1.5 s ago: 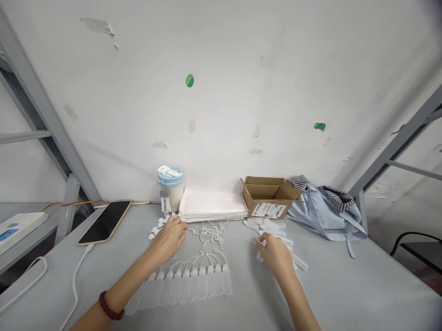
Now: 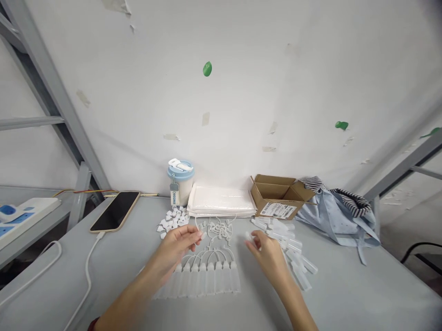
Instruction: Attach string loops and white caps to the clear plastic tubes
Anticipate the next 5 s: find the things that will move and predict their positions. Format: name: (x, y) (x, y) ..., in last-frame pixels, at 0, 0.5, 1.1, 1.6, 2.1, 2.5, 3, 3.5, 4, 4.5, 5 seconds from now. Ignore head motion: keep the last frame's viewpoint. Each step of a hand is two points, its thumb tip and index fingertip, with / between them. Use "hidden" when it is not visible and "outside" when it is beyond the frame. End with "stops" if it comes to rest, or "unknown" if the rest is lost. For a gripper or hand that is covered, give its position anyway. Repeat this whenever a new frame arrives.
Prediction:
clear plastic tube: (250, 237) (219, 254) (220, 256) (220, 258) (219, 255) (217, 255) (218, 255) (226, 254) (231, 254) (239, 256) (245, 274)
white string loop: (198, 226) (206, 237) (209, 240) (214, 246) (212, 245) (211, 243) (211, 243) (221, 234) (228, 227) (235, 230) (235, 239)
left hand: (202, 231)/(200, 238) (214, 245)/(210, 253) (215, 246)/(214, 255) (220, 255)/(213, 255) (220, 253)/(213, 254) (220, 253)/(214, 254) (218, 253)/(213, 254) (214, 247)/(220, 243) (228, 263)/(237, 237) (239, 265)/(245, 245) (243, 284)/(250, 270)
right hand: (250, 241)/(250, 239) (220, 260)/(217, 251) (221, 260)/(216, 248) (221, 262)/(212, 249) (218, 262)/(213, 249) (219, 260)/(216, 250) (218, 260)/(215, 250) (225, 248)/(219, 246) (235, 242)/(223, 237) (240, 248)/(230, 245) (275, 235)/(269, 232)

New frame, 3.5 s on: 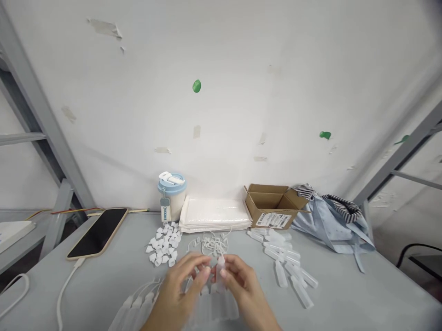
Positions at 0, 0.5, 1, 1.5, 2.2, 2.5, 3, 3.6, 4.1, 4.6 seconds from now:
clear plastic tube: (220, 274) (226, 274) (235, 276) (243, 295) (241, 300) stops
clear plastic tube: (280, 273) (280, 273) (280, 273) (280, 273) (280, 273) (280, 273) (272, 269) (224, 266) (208, 278) (211, 280)
white string loop: (215, 250) (223, 243) (230, 245) (230, 256) (230, 270) stops
white string loop: hidden hidden hidden hidden hidden hidden (217, 248) (197, 264) (200, 260) (195, 275)
left hand: (208, 267)/(214, 262) (223, 284)/(231, 254) (236, 286)/(241, 262) (241, 308)/(248, 289) (228, 300)/(230, 275) (197, 250)/(203, 249) (213, 250)/(216, 260) (203, 261)/(202, 260) (201, 263)/(202, 266) (204, 269)/(208, 272)
right hand: (219, 267)/(213, 265) (229, 260)/(217, 255) (235, 266)/(225, 264) (272, 248)/(266, 244) (278, 260)/(280, 262) (281, 266)/(283, 271) (274, 269)/(273, 268) (224, 273)/(220, 266) (212, 285)/(204, 276) (213, 286)/(205, 275)

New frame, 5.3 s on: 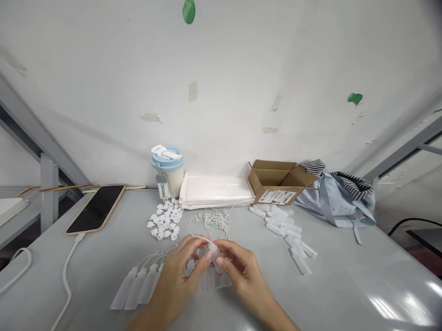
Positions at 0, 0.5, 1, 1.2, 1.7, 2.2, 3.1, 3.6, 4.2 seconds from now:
clear plastic tube: (216, 258) (228, 259) (256, 262) (253, 273) (251, 270) stops
clear plastic tube: hidden hidden hidden hidden hidden hidden (257, 213) (236, 235) (221, 249)
white string loop: (202, 238) (216, 230) (242, 228) (241, 233) (239, 243) (239, 243) (239, 243) hidden hidden
white string loop: hidden hidden hidden hidden hidden hidden (198, 222) (198, 223) (210, 232)
left hand: (209, 251)/(213, 246) (224, 267)/(226, 239) (256, 277)/(262, 249) (255, 283)/(260, 262) (222, 236)/(224, 229) (191, 219)/(200, 220) (195, 223)/(198, 229) (201, 231)/(204, 236) (208, 246)/(218, 246)
right hand: (216, 257)/(209, 246) (228, 254)/(227, 247) (269, 219)/(262, 220) (270, 219)/(264, 217) (279, 223)/(269, 215) (278, 226)/(268, 218) (265, 222)/(256, 209) (235, 237)/(227, 230) (222, 253)/(216, 235)

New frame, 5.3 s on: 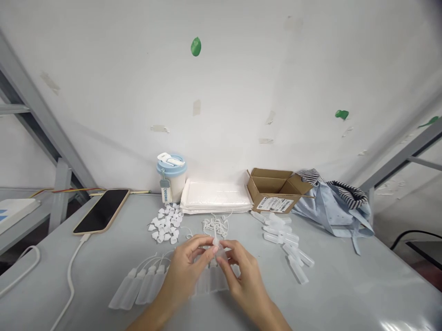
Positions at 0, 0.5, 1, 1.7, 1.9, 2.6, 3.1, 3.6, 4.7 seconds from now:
clear plastic tube: (220, 251) (220, 251) (220, 253) (240, 245) (240, 248) (251, 271) stops
white string loop: (215, 234) (212, 235) (212, 234) (236, 221) (235, 222) hidden hidden (242, 245) (242, 245)
left hand: (216, 246)/(218, 245) (217, 245)/(224, 249) (218, 247)/(227, 250) (239, 262)/(247, 233) (243, 260)/(250, 238) (261, 283)/(261, 264) (258, 286)/(258, 265) (199, 223)/(203, 228) (187, 235)/(191, 241)
right hand: (221, 258)/(217, 246) (221, 260)/(219, 237) (220, 261)/(216, 243) (247, 245)/(239, 236) (248, 243)/(238, 239) (286, 223)/(280, 234) (278, 225)/(274, 233) (277, 239)/(270, 236) (267, 234)/(263, 223)

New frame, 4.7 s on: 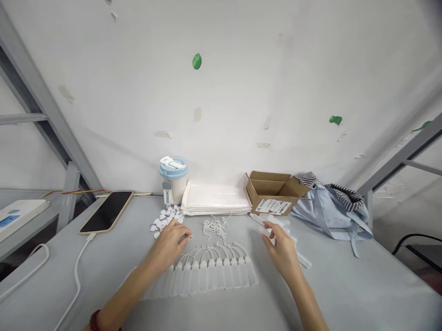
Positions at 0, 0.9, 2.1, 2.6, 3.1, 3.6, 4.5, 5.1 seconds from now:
clear plastic tube: (268, 233) (213, 251) (217, 248) (219, 248) (224, 247) (243, 238) (258, 276) (262, 270)
white string loop: (189, 236) (204, 241) (207, 243) (211, 241) (219, 232) (239, 218) hidden hidden
left hand: (187, 236)/(191, 241) (205, 241)/(206, 247) (206, 243)/(211, 236) (212, 252)/(216, 235) (214, 257)/(222, 239) (238, 248)/(253, 231) (261, 284)/(263, 270) (266, 278)/(264, 265)
right hand: (265, 235)/(261, 225) (215, 257)/(220, 253) (219, 255)/(222, 254) (219, 255)/(222, 250) (219, 255)/(222, 239) (242, 238)/(241, 229) (275, 240)/(281, 256) (288, 238)/(287, 249)

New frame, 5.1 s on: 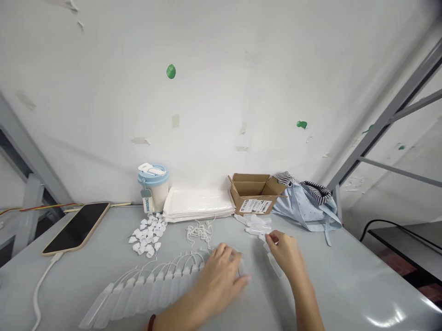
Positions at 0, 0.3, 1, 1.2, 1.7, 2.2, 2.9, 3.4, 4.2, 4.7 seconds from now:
clear plastic tube: (275, 265) (275, 265) (275, 265) (268, 266) (226, 246) (202, 260) (202, 262) (202, 261) (200, 259) (204, 262)
white string loop: hidden hidden (191, 225) (190, 224) (193, 248) (203, 258) (206, 259) (200, 255) (196, 251) (198, 244)
left hand: (246, 277)/(245, 264) (189, 233)/(193, 240) (188, 228)/(191, 234) (190, 224)/(190, 230) (182, 237)/(184, 241) (194, 250)/(195, 256) (197, 251)/(200, 261) (195, 258)/(201, 254) (197, 253)/(197, 263) (203, 262)/(205, 258)
right hand: (268, 235)/(267, 246) (268, 246)/(268, 248) (271, 262)/(273, 260) (270, 264)/(269, 263) (225, 247)/(225, 245) (203, 265)/(199, 259) (203, 269)/(200, 258) (205, 268)/(197, 256) (204, 265)/(198, 259) (208, 253)/(203, 248)

